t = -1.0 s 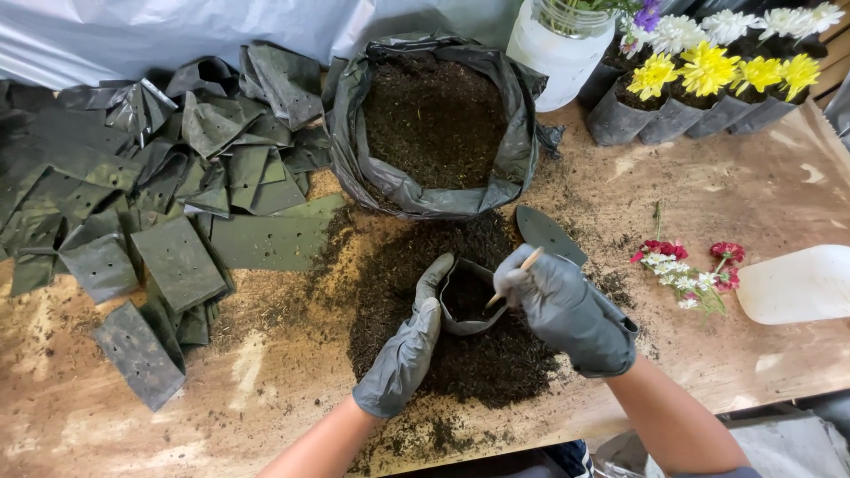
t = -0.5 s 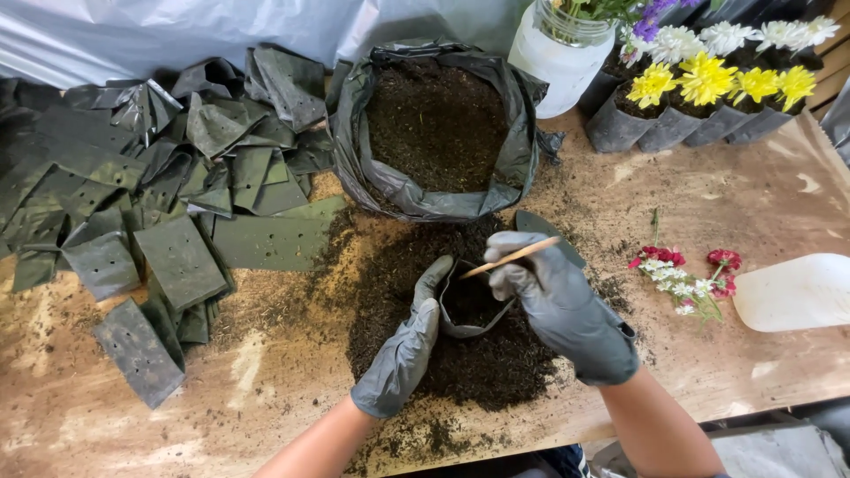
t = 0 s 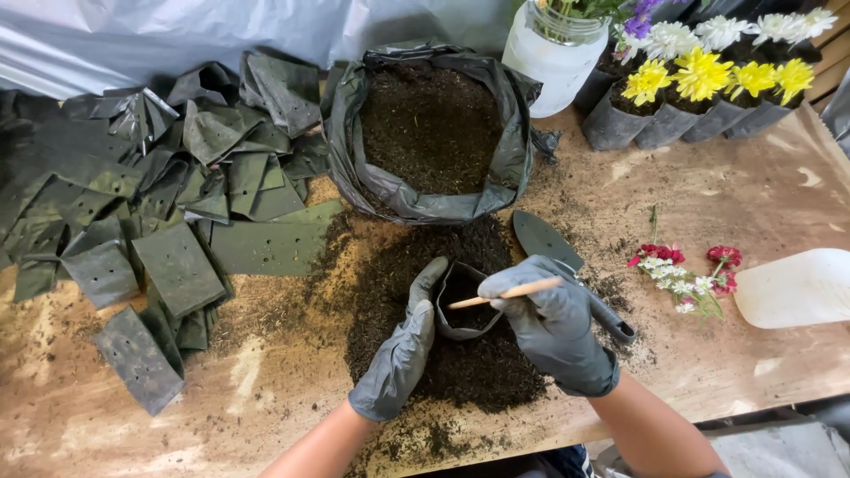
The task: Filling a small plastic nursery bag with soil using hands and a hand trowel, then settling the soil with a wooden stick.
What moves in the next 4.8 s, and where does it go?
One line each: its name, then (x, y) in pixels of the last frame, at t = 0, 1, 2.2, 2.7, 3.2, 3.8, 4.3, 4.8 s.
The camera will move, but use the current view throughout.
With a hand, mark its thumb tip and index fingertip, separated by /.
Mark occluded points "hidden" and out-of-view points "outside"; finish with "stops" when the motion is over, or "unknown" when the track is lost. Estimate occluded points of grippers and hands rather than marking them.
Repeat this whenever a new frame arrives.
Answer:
thin wooden stick: (506, 293) (516, 288) (523, 288) (518, 284) (512, 281) (526, 275) (503, 274) (498, 280)
left hand: (427, 302)/(441, 261) (427, 304)/(440, 264) (446, 319)/(473, 287) (450, 322)/(453, 274) (451, 321)/(457, 275) (450, 323)/(458, 276) (450, 325)/(458, 278) (441, 318)/(454, 275)
right hand: (487, 296)/(478, 292) (503, 288)/(502, 291) (502, 292)/(493, 283) (510, 285)/(503, 276) (498, 281)/(496, 274) (512, 273)/(509, 262) (503, 268)/(500, 274) (483, 283)/(480, 276)

